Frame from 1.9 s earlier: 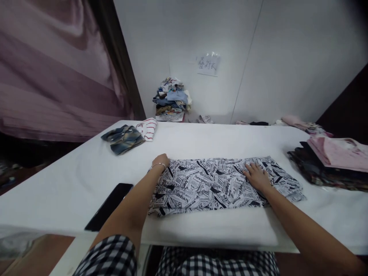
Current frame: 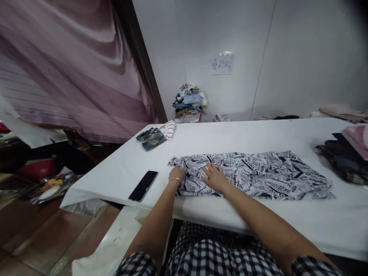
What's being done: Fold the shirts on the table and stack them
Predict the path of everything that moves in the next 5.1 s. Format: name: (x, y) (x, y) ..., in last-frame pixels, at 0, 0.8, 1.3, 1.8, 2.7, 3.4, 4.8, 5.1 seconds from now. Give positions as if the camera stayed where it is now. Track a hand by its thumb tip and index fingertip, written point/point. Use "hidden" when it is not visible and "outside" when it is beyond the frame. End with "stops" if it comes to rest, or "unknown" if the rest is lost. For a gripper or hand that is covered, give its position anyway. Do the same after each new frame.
black-and-white newspaper-print shirt: (247, 176) (256, 175) (255, 176) (256, 176) (255, 176) (230, 172) (241, 174) (241, 174)
left hand: (184, 170)/(179, 168) (223, 166)/(223, 163) (201, 166)/(198, 168) (225, 146)/(226, 147) (206, 169)/(205, 166) (191, 162)/(190, 159) (213, 172)/(208, 162) (211, 176)/(206, 161)
right hand: (201, 178)/(203, 168) (244, 161)/(241, 159) (237, 161)/(242, 155) (240, 157)/(242, 153) (224, 170)/(223, 159) (199, 176)/(201, 164) (230, 166)/(231, 170) (228, 158)/(230, 162)

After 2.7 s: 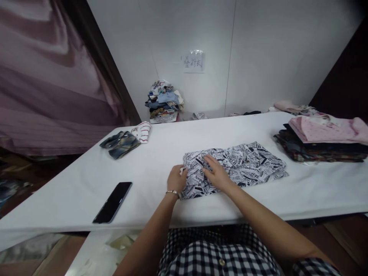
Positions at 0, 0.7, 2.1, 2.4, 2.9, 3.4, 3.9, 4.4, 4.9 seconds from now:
black-and-white newspaper-print shirt: (231, 169) (209, 169) (220, 169) (219, 169) (221, 168) (220, 170) (221, 168) (217, 171) (218, 170)
left hand: (187, 170)/(185, 166) (169, 165)/(168, 162) (194, 172)/(188, 163) (192, 176)/(186, 162) (194, 177)/(190, 174) unknown
right hand: (203, 168)/(202, 157) (179, 179)/(180, 165) (209, 163)/(210, 166) (207, 155)/(209, 159) (211, 156)/(214, 162) (200, 152)/(199, 147) (192, 155)/(191, 154) (197, 165)/(199, 158) (200, 169)/(202, 159)

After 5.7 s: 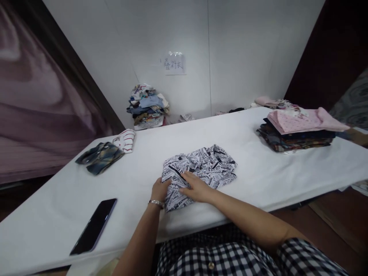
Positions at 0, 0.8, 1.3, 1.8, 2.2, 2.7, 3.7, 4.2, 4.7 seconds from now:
black-and-white newspaper-print shirt: (197, 174) (197, 175) (196, 176) (199, 175) (200, 174) (199, 177) (190, 168) (190, 163) (191, 186)
left hand: (170, 181)/(169, 180) (170, 181)/(169, 180) (172, 181)/(170, 181) (172, 176)/(172, 180) (177, 172)/(171, 171) (176, 164)/(170, 159) (188, 146)/(189, 147) (174, 182)/(175, 179) (174, 202)/(175, 186)
right hand: (180, 191)/(180, 173) (194, 178)/(195, 166) (192, 172)/(197, 163) (194, 165)/(193, 161) (199, 166)/(199, 161) (218, 192)/(216, 193) (202, 166)/(201, 163) (212, 175)/(207, 170) (219, 192)/(213, 177)

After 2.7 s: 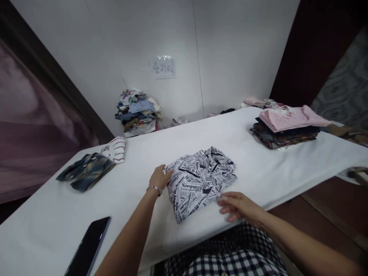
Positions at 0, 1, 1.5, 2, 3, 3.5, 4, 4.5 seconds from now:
black-and-white newspaper-print shirt: (198, 181) (190, 174) (189, 168) (193, 192) (195, 191) (195, 192) (195, 192) (196, 186)
left hand: (174, 170)/(167, 165) (186, 151)/(186, 151) (175, 190)/(175, 186) (176, 212)/(176, 194) (176, 186)/(171, 183) (191, 194)/(187, 180) (186, 208)/(183, 189) (184, 200)/(191, 191)
right hand: (221, 195)/(219, 197) (202, 171)/(201, 167) (213, 179)/(208, 174) (222, 195)/(214, 180) (215, 185)/(214, 184) (199, 198)/(196, 180) (216, 203)/(211, 202) (211, 208)/(205, 212)

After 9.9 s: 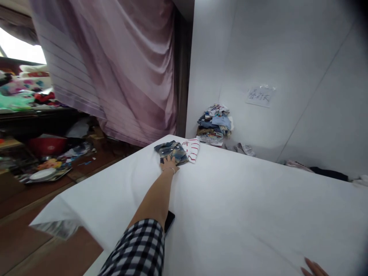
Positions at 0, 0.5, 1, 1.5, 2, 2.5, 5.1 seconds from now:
blue and yellow plaid shirt: (171, 153) (177, 151) (244, 208) (252, 217) (270, 231) (285, 227) (315, 249)
left hand: (179, 168)/(174, 157) (181, 148)/(181, 148) (282, 245)/(274, 246) (280, 268)/outside (244, 215)/(238, 194) (248, 182)/(251, 180) (236, 189)/(234, 190)

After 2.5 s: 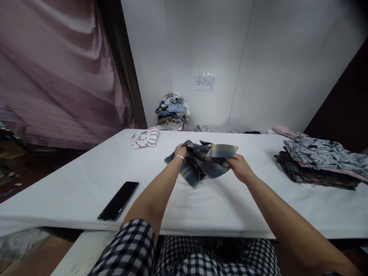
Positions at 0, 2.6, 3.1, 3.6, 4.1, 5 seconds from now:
blue and yellow plaid shirt: (200, 161) (222, 169) (222, 165) (218, 169) (217, 166) (215, 175)
left hand: (185, 146)/(188, 145) (179, 153)/(179, 155) (196, 165)/(194, 166) (196, 143)/(195, 141) (193, 173)/(195, 167) (198, 185)/(191, 189)
right hand: (224, 157)/(223, 158) (280, 175)/(282, 165) (230, 175)/(227, 176) (231, 156)/(228, 155) (239, 177)/(234, 177) (247, 198)/(240, 198)

